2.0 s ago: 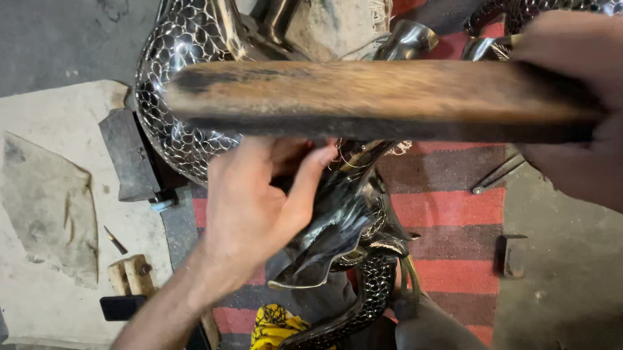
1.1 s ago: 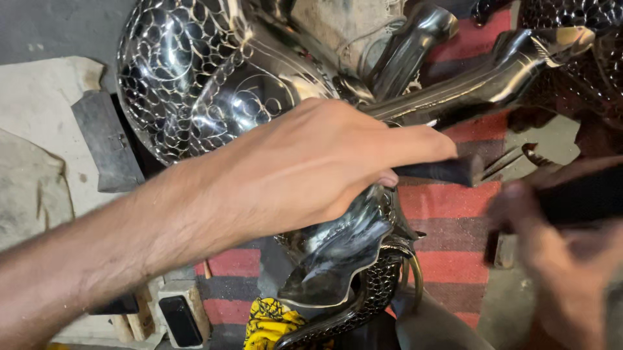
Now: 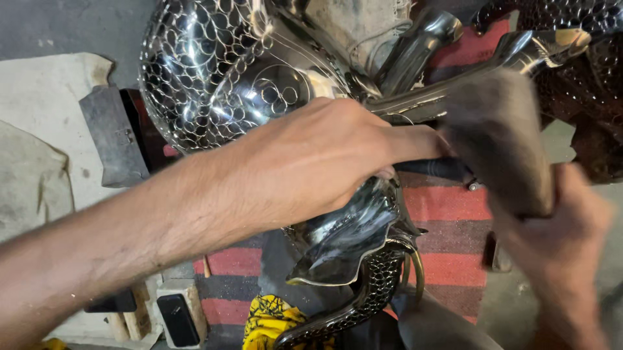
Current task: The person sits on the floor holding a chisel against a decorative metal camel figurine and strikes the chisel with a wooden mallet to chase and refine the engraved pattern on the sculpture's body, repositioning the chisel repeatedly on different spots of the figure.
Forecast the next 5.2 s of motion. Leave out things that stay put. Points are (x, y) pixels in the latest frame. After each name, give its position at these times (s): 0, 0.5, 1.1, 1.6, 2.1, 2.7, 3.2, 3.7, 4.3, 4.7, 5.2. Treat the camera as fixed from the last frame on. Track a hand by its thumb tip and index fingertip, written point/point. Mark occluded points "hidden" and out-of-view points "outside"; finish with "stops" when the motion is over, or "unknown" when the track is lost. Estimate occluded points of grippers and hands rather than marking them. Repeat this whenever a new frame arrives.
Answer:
wooden mallet stick: (501, 141) (564, 61) (380, 75) (591, 175) (583, 207) (561, 277) (592, 187) (429, 102) (377, 100) (585, 173) (594, 146)
dark metal chisel with red band: (428, 167) (371, 138) (348, 132) (422, 160) (435, 187) (422, 222) (423, 177) (379, 144) (328, 140) (410, 158) (421, 184)
left hand: (362, 157)/(451, 140) (365, 162)/(368, 117) (363, 156)/(352, 116) (386, 175)/(438, 134) (355, 168)/(440, 172) (389, 188)/(458, 208) (350, 165)/(449, 156) (357, 171)/(369, 131) (341, 169)/(322, 131) (383, 180)/(427, 139) (376, 175)/(453, 172)
right hand: (500, 187)/(526, 183) (515, 132)/(518, 140) (500, 130)/(525, 95) (513, 190)/(521, 193) (482, 195)/(497, 204) (449, 203)/(466, 217) (492, 180)/(515, 187) (503, 148)/(534, 126) (497, 138)/(531, 100) (478, 221)/(504, 202) (492, 221)/(507, 207)

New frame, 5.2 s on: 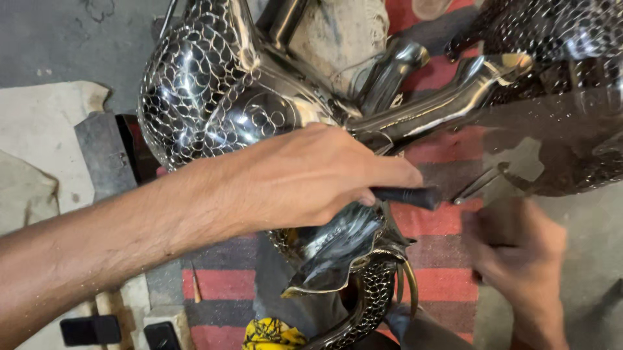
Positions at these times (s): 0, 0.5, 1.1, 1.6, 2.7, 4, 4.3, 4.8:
wooden mallet stick: (555, 156) (555, 274) (530, 238) (554, 217) (357, 60) (555, 229) (543, 253) (471, 248)
dark metal chisel with red band: (401, 195) (401, 222) (398, 228) (391, 202) (318, 163) (391, 208) (393, 220) (388, 220)
left hand: (361, 189)/(428, 183) (357, 200)/(426, 216) (363, 200)/(407, 221) (325, 191)/(398, 192) (322, 187)/(310, 157) (337, 194)/(403, 197) (345, 203)/(407, 217) (342, 207)/(405, 213)
right hand: (475, 229)/(487, 215) (441, 210)/(454, 217) (437, 205)/(452, 221) (459, 204)/(468, 210) (483, 162)/(494, 116) (447, 199)/(457, 206) (444, 203)/(468, 207) (436, 210)/(458, 205)

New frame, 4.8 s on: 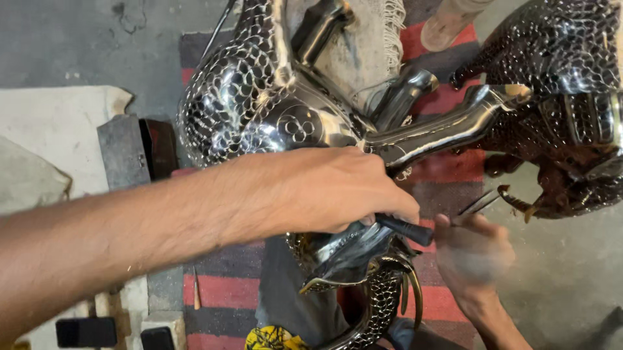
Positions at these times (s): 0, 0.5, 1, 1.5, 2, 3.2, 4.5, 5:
wooden mallet stick: (475, 262) (564, 191) (554, 125) (536, 156) (423, 184) (560, 251) (529, 284) (548, 235)
dark metal chisel with red band: (401, 227) (389, 203) (377, 195) (377, 202) (373, 210) (396, 224) (383, 244) (372, 234)
left hand: (358, 214)/(417, 222) (355, 204)/(407, 184) (359, 211)/(375, 176) (352, 217)/(370, 192) (353, 219)/(391, 192) (345, 219)/(399, 202) (344, 222)/(394, 233) (329, 248)/(368, 226)
right hand: (442, 225)/(463, 221) (466, 203)/(492, 205) (466, 203)/(498, 187) (464, 204)/(477, 192) (455, 219)/(467, 203) (483, 233)/(493, 236) (450, 220)/(473, 225) (470, 215)/(494, 215)

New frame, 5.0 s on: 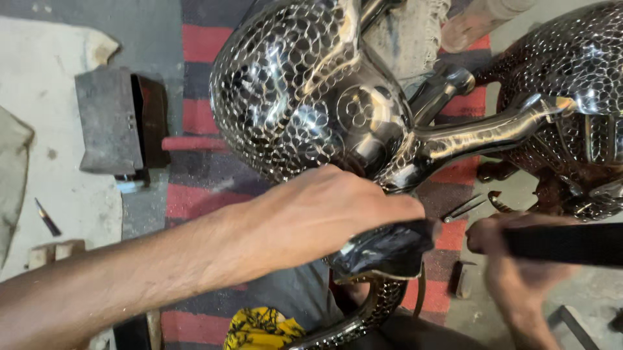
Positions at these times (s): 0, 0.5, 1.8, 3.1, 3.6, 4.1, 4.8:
wooden mallet stick: (560, 243) (586, 215) (432, 64) (558, 219) (431, 248) (594, 191) (465, 133)
dark metal chisel with red band: (414, 229) (407, 221) (318, 212) (310, 207) (412, 162) (447, 152) (445, 159)
left hand: (366, 239)/(409, 221) (358, 215)/(415, 199) (341, 209)/(334, 188) (307, 208)/(342, 169) (410, 193)/(417, 142) (444, 172)/(451, 132) (452, 175)/(457, 148)
right hand: (485, 218)/(509, 220) (501, 227)/(520, 218) (502, 208)/(520, 191) (491, 258)/(501, 259) (412, 260)/(420, 250) (499, 243)/(517, 246) (549, 178)/(564, 148)

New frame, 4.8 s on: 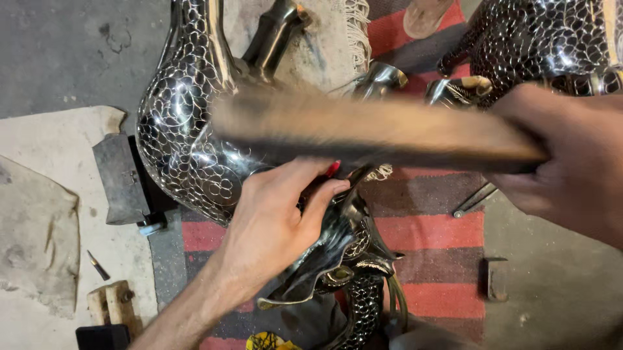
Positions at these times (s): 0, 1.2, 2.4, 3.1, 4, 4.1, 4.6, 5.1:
wooden mallet stick: (380, 131) (461, 242) (374, 134) (308, 118) (543, 111) (403, 151) (532, 221) (504, 188)
dark metal chisel with red band: (329, 169) (386, 229) (311, 171) (299, 175) (357, 177) (348, 190) (386, 213) (329, 157)
left hand: (341, 184)/(339, 156) (355, 207)/(414, 211) (318, 180)/(311, 143) (314, 195)/(302, 178) (341, 200)/(350, 165) (344, 201)/(362, 168) (331, 197)/(391, 198) (327, 188)/(328, 141)
right hand: (479, 162)/(485, 126) (436, 221)/(444, 226) (465, 140)/(484, 118) (460, 144)/(442, 118) (464, 168)/(478, 165) (484, 199)/(490, 172) (440, 212)/(447, 223) (447, 213)/(470, 199)

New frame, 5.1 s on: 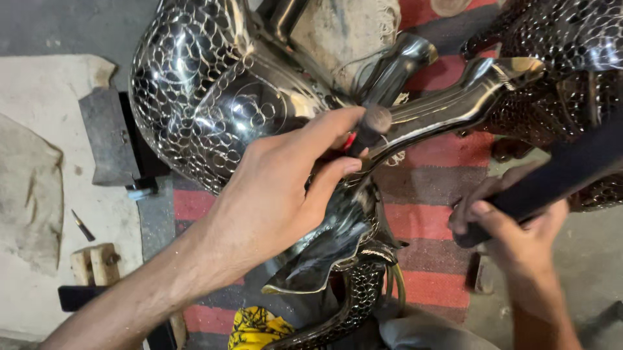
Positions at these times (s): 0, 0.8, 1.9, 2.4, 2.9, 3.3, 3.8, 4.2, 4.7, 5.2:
wooden mallet stick: (550, 185) (588, 87) (373, 113) (578, 114) (517, 97) (424, 117) (576, 112) (417, 123) (329, 102) (348, 129)
dark metal chisel with red band: (364, 133) (368, 153) (332, 162) (380, 173) (366, 167) (343, 165) (370, 145) (370, 151) (350, 159) hidden
left hand: (357, 169)/(365, 114) (355, 173)/(363, 129) (336, 184)/(337, 162) (354, 195)/(373, 154) (349, 194)/(368, 149) (339, 190)/(343, 150) (361, 175)/(368, 127) (361, 172)/(375, 131) (350, 180)/(352, 157) (349, 176)/(345, 155)
right hand: (478, 207)/(507, 194) (508, 136)/(510, 138) (492, 138)/(500, 97) (479, 160)/(498, 148) (502, 165)/(512, 170) (505, 170)/(522, 166) (503, 189)/(509, 184) (525, 160)/(534, 156) (508, 152)/(521, 143) (521, 162)/(533, 122)

